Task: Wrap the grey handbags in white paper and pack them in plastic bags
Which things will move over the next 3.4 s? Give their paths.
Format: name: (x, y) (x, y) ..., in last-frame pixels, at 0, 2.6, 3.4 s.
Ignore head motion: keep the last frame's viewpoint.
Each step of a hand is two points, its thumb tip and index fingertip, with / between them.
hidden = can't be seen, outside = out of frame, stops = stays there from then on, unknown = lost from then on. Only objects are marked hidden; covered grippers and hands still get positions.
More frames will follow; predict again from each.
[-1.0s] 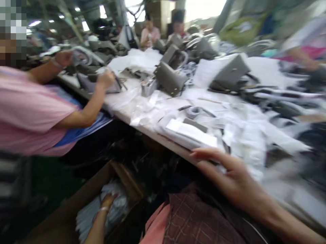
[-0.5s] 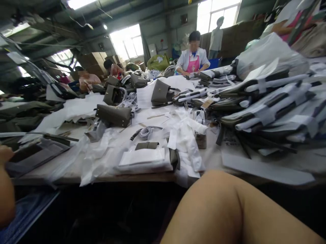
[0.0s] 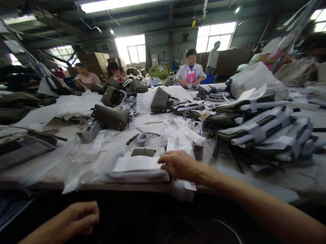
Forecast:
crumpled white paper bunch: (181, 141) (117, 138) (144, 167)
left hand: (109, 214)/(99, 220) (76, 120)/(96, 120) (81, 167)/(82, 144)

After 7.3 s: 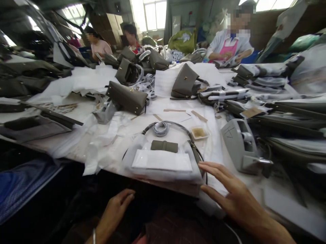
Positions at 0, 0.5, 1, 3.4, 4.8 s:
grey handbag wrapped in white paper: (163, 160) (161, 160) (169, 156) outside hidden
left hand: (135, 193)/(136, 195) (139, 170)/(141, 157) (159, 177)/(165, 158) (227, 107)/(210, 100) (179, 125)/(180, 127)
right hand: (205, 188)/(198, 170) (183, 180)/(170, 155) (181, 177)/(170, 153) outside unknown

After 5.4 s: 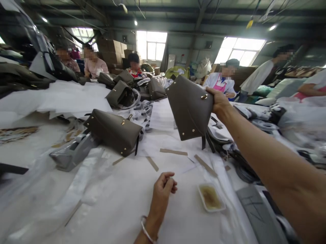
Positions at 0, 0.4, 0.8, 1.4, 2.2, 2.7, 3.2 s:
grey handbag with gold clasp: (190, 108) outside hidden outside outside outside outside
left hand: (174, 177)/(173, 176) (106, 184)/(116, 178) outside outside outside outside outside
right hand: (208, 90)/(206, 91) (178, 191)/(173, 183) outside/(173, 231) outside outside outside (195, 206)/(187, 204)

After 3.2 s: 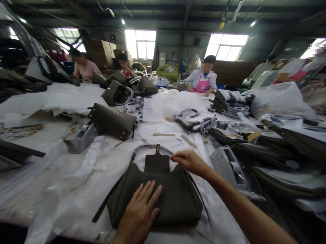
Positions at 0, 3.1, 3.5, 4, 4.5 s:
grey handbag with gold clasp: (155, 193) (161, 172) (160, 177) (158, 183) (156, 189)
white wrapping paper sheet: hidden (143, 171) (144, 176) (146, 181) (148, 188)
left hand: (152, 204)/(162, 188) (102, 113)/(111, 116) (107, 114)/(111, 122) (56, 64)/(86, 81) (142, 217)/(157, 207)
right hand: (173, 157)/(170, 159) (147, 198)/(149, 191) unknown

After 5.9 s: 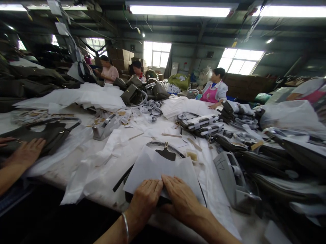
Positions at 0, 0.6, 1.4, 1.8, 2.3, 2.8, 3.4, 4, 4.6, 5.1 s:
left hand: (157, 188)/(163, 183) (164, 190)/(164, 190) (155, 188)/(164, 185) unknown
right hand: (165, 208)/(161, 178) (166, 208)/(162, 182) (191, 134)/(194, 125) unknown

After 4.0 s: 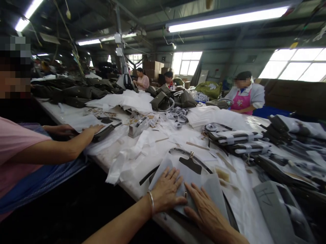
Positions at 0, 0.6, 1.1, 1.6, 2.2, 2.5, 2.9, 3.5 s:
white wrapping paper sheet: (187, 186) (183, 186) (186, 182) (185, 189) (186, 194) (185, 194) (186, 193) (188, 194)
left hand: (189, 200)/(184, 176) (182, 190)/(182, 178) (183, 173)/(185, 175) (183, 170)/(184, 172) (184, 167)/(180, 170) (184, 167)/(180, 171) (182, 167)/(180, 172) (184, 179)/(189, 189)
right hand: (185, 206)/(183, 185) (179, 197)/(180, 176) (187, 189)/(185, 173) (188, 166)/(187, 168) (187, 167)/(186, 175) (195, 168)/(197, 162) (202, 161)/(195, 161) (187, 169)/(196, 181)

